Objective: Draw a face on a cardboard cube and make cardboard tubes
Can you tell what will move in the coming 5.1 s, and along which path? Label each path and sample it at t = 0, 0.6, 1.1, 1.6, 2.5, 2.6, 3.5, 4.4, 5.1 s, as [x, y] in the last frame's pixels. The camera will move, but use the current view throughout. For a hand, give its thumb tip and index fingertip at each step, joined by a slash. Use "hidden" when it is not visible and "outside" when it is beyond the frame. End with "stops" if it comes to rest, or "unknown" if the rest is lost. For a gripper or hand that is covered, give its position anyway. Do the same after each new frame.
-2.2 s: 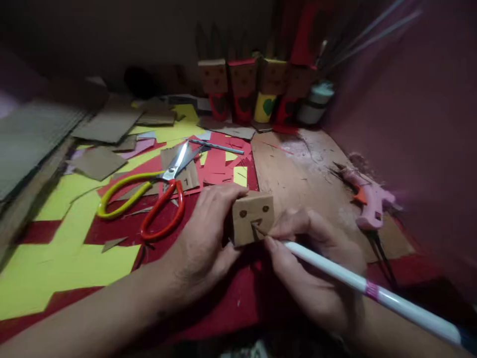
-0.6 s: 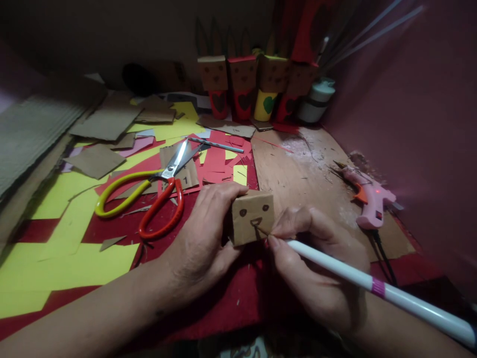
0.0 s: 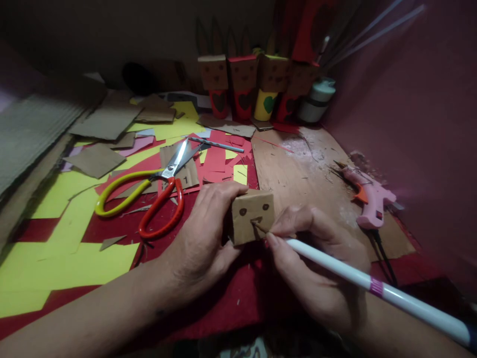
small white marker cap: [427, 312] [431, 313] [427, 312] [434, 310] [433, 311] [435, 310] [436, 307] [435, 308] [432, 309]

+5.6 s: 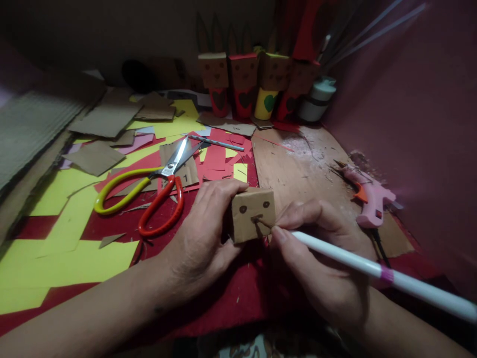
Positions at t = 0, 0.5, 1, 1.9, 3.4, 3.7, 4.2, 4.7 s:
cardboard cube with a drawn face: [253, 216] [253, 216] [254, 216] [248, 207] [243, 205] [246, 208] [251, 208] [251, 208]
white dual-tip marker: [361, 264] [363, 256] [368, 258] [385, 221] [341, 231] [315, 216] [342, 226] [350, 243]
small white marker cap: hidden hidden hidden hidden hidden [212, 225] [212, 225] [226, 223]
small white marker cap: [438, 296] [435, 281] [444, 285] [458, 275] [376, 268] [314, 254] [347, 273] [374, 275]
left hand: [250, 229]/[253, 194] [250, 229]/[251, 192] [251, 230]/[252, 193] [255, 230]/[244, 185] [255, 227]/[241, 173] [240, 232]/[244, 184] [194, 194]/[202, 200] [207, 223]/[205, 235]
right hand: [276, 232]/[284, 237] [277, 226]/[290, 235] [282, 227]/[292, 237] [308, 176]/[307, 171] [298, 192]/[291, 174] [288, 190]/[283, 174] [306, 191]/[304, 176] [314, 200]/[289, 184]

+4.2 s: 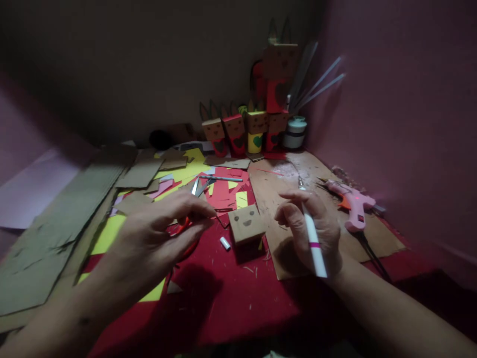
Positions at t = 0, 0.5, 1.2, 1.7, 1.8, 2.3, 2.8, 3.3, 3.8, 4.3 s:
white dual-tip marker: [311, 230] [318, 241] [310, 226] [311, 230] [305, 235] [309, 232] [285, 205] [309, 232] [317, 224] [366, 210]
small white marker cap: [224, 243] [233, 239] [245, 235] [251, 241] [256, 244] [264, 246] [248, 219] [324, 273] [359, 221] [417, 201]
small white marker cap: [319, 264] [338, 262] [350, 219] [353, 224] [344, 228] [350, 222] [325, 188] [292, 186] [270, 212] [243, 244]
left hand: [210, 221]/[215, 224] [220, 245]/[219, 256] [246, 241]/[247, 241] [250, 244]/[255, 245] [255, 247]/[261, 249] [254, 250]/[259, 260] [252, 226]/[254, 225] [296, 290]/[299, 249] [267, 233]/[277, 230] [245, 249]/[235, 273]
right hand: [284, 209]/[281, 198] [286, 214]/[271, 206] [279, 217]/[271, 214] [280, 224]/[272, 219] [275, 229]/[263, 224] [282, 224]/[262, 233] [290, 209]/[278, 213] [284, 220]/[280, 218] [293, 212]/[293, 225] [332, 205]/[351, 225]

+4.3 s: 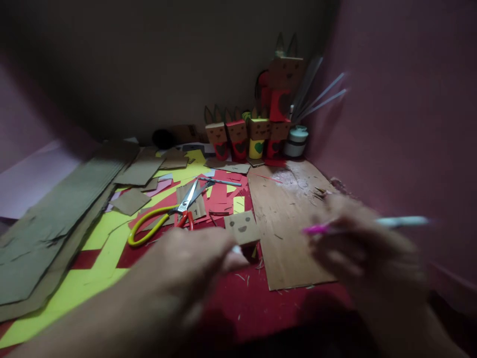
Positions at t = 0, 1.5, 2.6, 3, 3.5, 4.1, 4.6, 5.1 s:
white dual-tip marker: [361, 226] [284, 272] [286, 272] [283, 271] [286, 273] [284, 272] [284, 273] [287, 274]
small white marker cap: [412, 221] [314, 288] [315, 288] [309, 288] [311, 289] [309, 288] [310, 288] [312, 291]
left hand: [238, 257]/[226, 281] [233, 258]/[234, 224] stops
right hand: [328, 218]/[345, 240] [246, 254]/[249, 261] [248, 255]/[251, 261] [244, 255]/[246, 260] [248, 254]/[252, 263] [248, 254]/[248, 260] [247, 256]/[250, 263] [251, 256]/[252, 261]

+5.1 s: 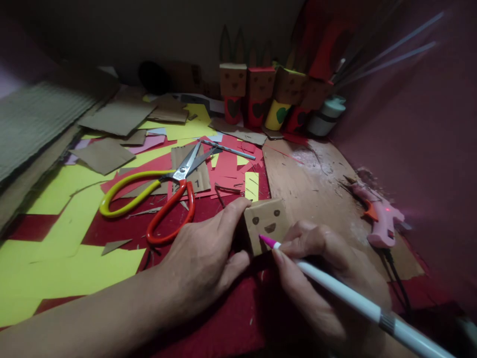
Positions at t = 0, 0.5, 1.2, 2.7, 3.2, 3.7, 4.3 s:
small white marker cap: [422, 344] [418, 340] [420, 342] [416, 338] [414, 339] [423, 334] [409, 343]
right hand: [282, 254]/[288, 264] [276, 254]/[282, 267] [280, 254]/[287, 270] [274, 253]/[283, 263] [276, 258]/[281, 272] [280, 250]/[290, 262] [281, 255]/[289, 271]

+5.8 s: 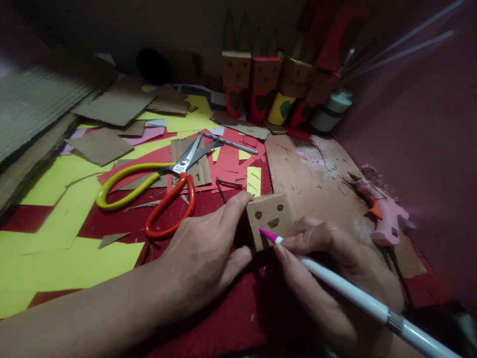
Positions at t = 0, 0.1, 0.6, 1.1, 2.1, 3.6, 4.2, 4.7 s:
cardboard cube with a drawn face: [269, 221] [268, 221] [268, 221] [268, 221] [269, 221] [262, 220] [259, 218] [261, 223]
white dual-tip marker: [359, 295] [360, 299] [359, 297] [361, 297] [364, 296] [396, 224] [367, 207] [398, 290]
small white marker cap: [430, 343] [426, 344] [429, 343] [426, 342] [441, 342] outside [431, 206] outside
left hand: [245, 243]/[254, 199] [245, 242]/[254, 199] [244, 241]/[253, 200] [244, 241]/[253, 204] [245, 242]/[254, 201] [255, 247]/[245, 180] [265, 239]/[253, 210] [255, 237]/[260, 201]
right hand: [283, 250]/[290, 261] [285, 251]/[291, 265] [284, 254]/[287, 265] [283, 250]/[289, 263] [284, 251]/[293, 267] [325, 203]/[338, 217] [317, 199]/[324, 211] [310, 245]/[322, 252]

